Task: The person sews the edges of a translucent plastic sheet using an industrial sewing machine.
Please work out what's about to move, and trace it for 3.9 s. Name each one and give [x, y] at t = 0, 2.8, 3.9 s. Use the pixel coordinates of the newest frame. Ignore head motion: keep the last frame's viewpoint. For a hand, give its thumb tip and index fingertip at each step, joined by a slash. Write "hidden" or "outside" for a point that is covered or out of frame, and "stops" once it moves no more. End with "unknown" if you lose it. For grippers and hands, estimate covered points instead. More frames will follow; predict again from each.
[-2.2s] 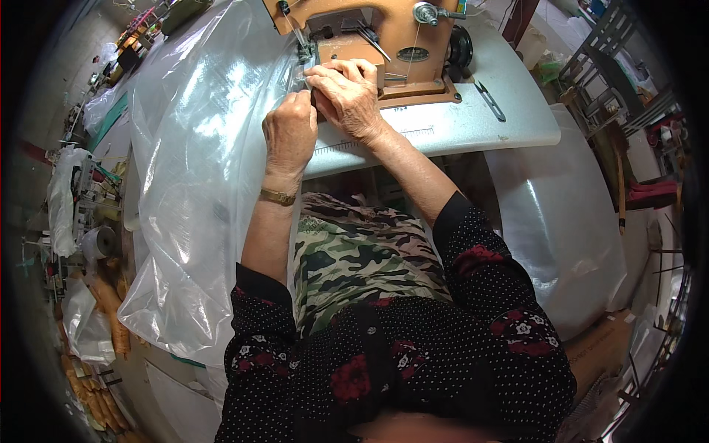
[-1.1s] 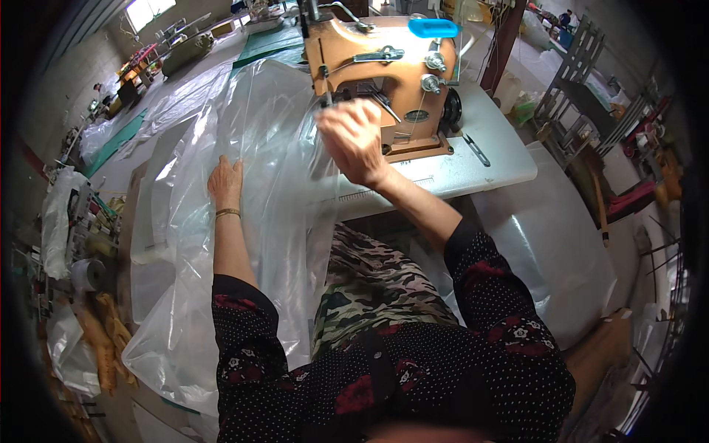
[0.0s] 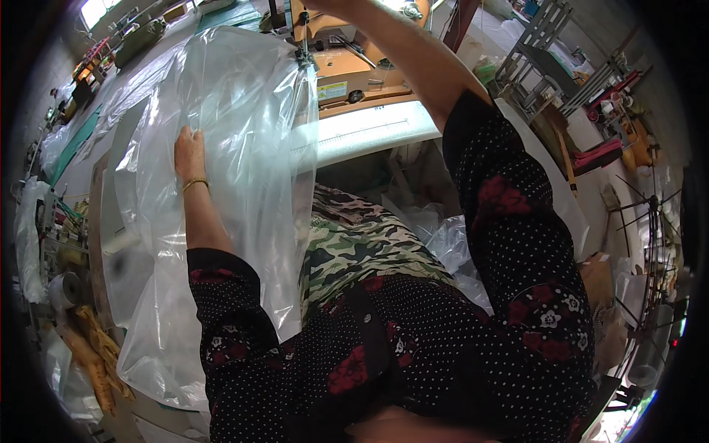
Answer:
translucent plastic sheet: [233, 188] [163, 214] [219, 267]
right hand: outside [305, 282]/[301, 278] [336, 216]/[325, 216]

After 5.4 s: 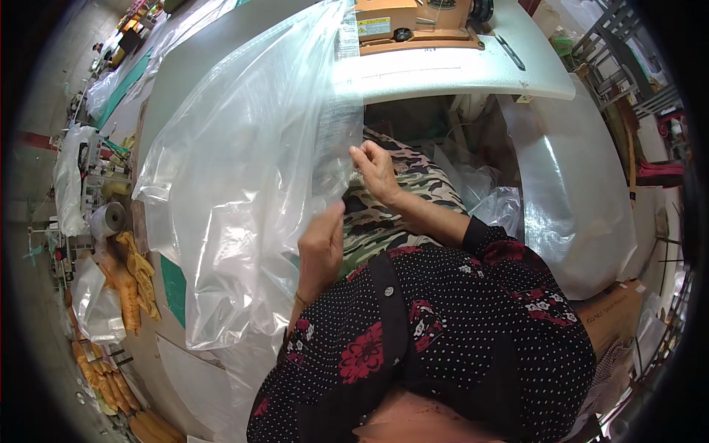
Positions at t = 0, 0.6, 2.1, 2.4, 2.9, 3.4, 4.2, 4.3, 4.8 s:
translucent plastic sheet: [249, 172] [242, 198] [245, 173] [251, 179] [250, 186] [217, 156] [260, 138] [261, 129] [283, 135]
left hand: [335, 224]/[335, 206] [296, 156]/[266, 138] [331, 113]/[330, 109] [355, 120]/[348, 122] [338, 124]/[336, 132] [328, 116]/[322, 119] [356, 137]/[352, 137] [362, 134]/[358, 132] [271, 67]/[264, 51]
right hand: [351, 151]/[359, 161] [378, 125]/[391, 129] [391, 120]/[400, 118] [362, 159]/[377, 162] [339, 205]/[348, 198] [279, 149]/[278, 144] [349, 71]/[339, 58] [347, 70]/[348, 61] [336, 81]/[340, 76]

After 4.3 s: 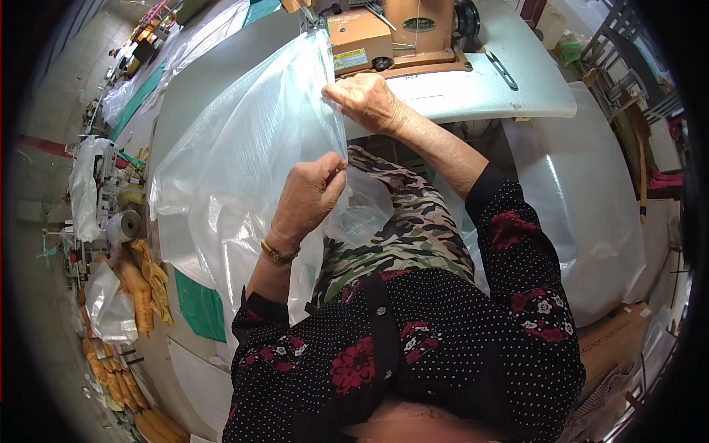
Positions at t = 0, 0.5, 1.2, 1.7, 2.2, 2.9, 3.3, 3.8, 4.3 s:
translucent plastic sheet: [249, 166] [274, 168] [255, 168] [244, 172] [238, 176] stops
metal tweezers: [382, 18] [382, 18] [382, 18] [378, 15] [357, 40] [329, 48] [331, 43] stops
left hand: [341, 172]/[338, 169] [262, 100]/[256, 83] [316, 52]/[314, 41] [308, 52]/[315, 39] [307, 49]/[315, 35] [305, 50]/[314, 34] [306, 50]/[314, 35] [311, 53]/[321, 41] [311, 52]/[318, 40]
right hand: [333, 102]/[332, 94] [321, 115]/[324, 110] [323, 108]/[322, 103] [382, 27]/[395, 28] [367, 56]/[376, 78] [328, 69]/[324, 82] [323, 60]/[319, 68] [325, 62]/[323, 62] [334, 71]/[340, 65]

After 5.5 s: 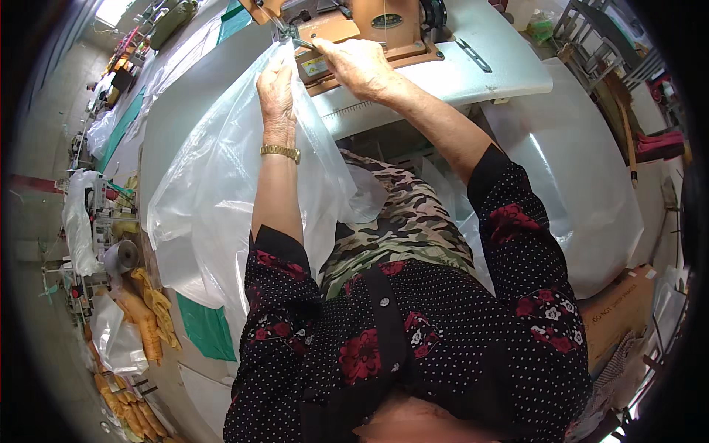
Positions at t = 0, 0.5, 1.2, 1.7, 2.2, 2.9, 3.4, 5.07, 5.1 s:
metal tweezers: [307, 45] [304, 42] [306, 46] [305, 44] [307, 44] [305, 48] hidden [341, 21] [341, 21]
left hand: [291, 60]/[292, 47] [291, 63]/[289, 46] [293, 58]/[291, 51] [289, 59]/[294, 61] [292, 62]/[294, 58] [300, 62]/[296, 54] [302, 71]/[293, 50] [302, 68]/[302, 56] [303, 69]/[303, 58]
right hand: [329, 58]/[321, 43] [328, 54]/[314, 40] [329, 56]/[318, 42] [325, 56]/[318, 41] [336, 54]/[323, 41] [324, 52]/[318, 45] [333, 28]/[338, 29] [331, 90]/[337, 87] [330, 91]/[337, 88]

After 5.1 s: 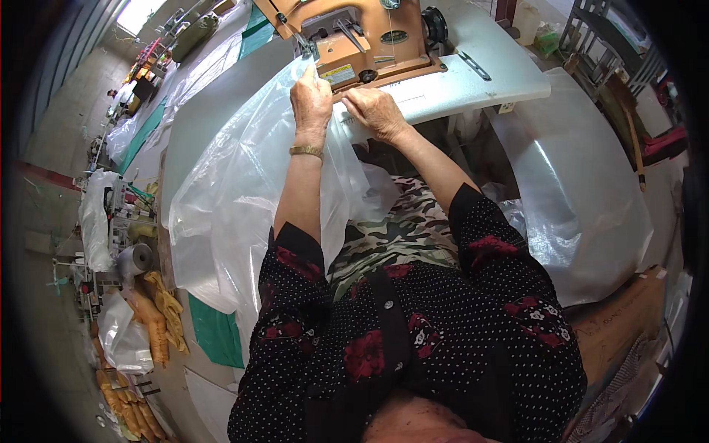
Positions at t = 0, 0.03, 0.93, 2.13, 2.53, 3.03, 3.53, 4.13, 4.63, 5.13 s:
translucent plastic sheet: [260, 188] [260, 188] [259, 187] [259, 231] [254, 250] [262, 244] [260, 225] [247, 223] [256, 239] [259, 253]
left hand: [317, 80]/[316, 70] [318, 82]/[317, 72] [315, 72]/[315, 67] [327, 229]/[326, 224] [319, 251]/[323, 246] [325, 250]/[330, 245] [253, 250]/[250, 246] [316, 252]/[314, 246] [327, 251]/[329, 244] [327, 253]/[314, 235]
right hand: [343, 100]/[349, 98] [343, 101]/[349, 99] [342, 101]/[352, 102] [376, 192]/[377, 193] [337, 257]/[352, 252] [344, 283]/[349, 277] [321, 213]/[324, 179] [278, 270]/[269, 263] [341, 177]/[342, 172] [310, 146]/[302, 141]

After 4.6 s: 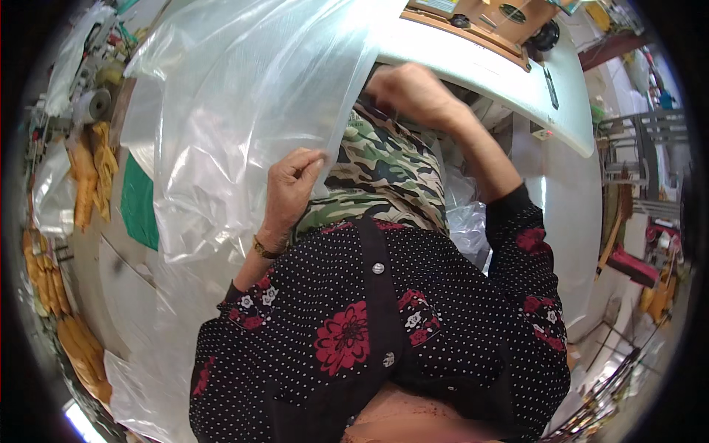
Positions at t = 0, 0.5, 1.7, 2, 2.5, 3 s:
translucent plastic sheet: [244, 111] [245, 128] [238, 110] [237, 109] [231, 105] [231, 95]
left hand: [320, 162]/[325, 154] [323, 165]/[321, 137] [330, 126]/[336, 108] [322, 119]/[331, 95] [344, 106]/[349, 79] [330, 100]/[334, 81]
right hand: [377, 92]/[377, 89] [382, 42]/[378, 31] [349, 107]/[346, 103] [359, 68]/[367, 54] [386, 14]/[391, 10] outside

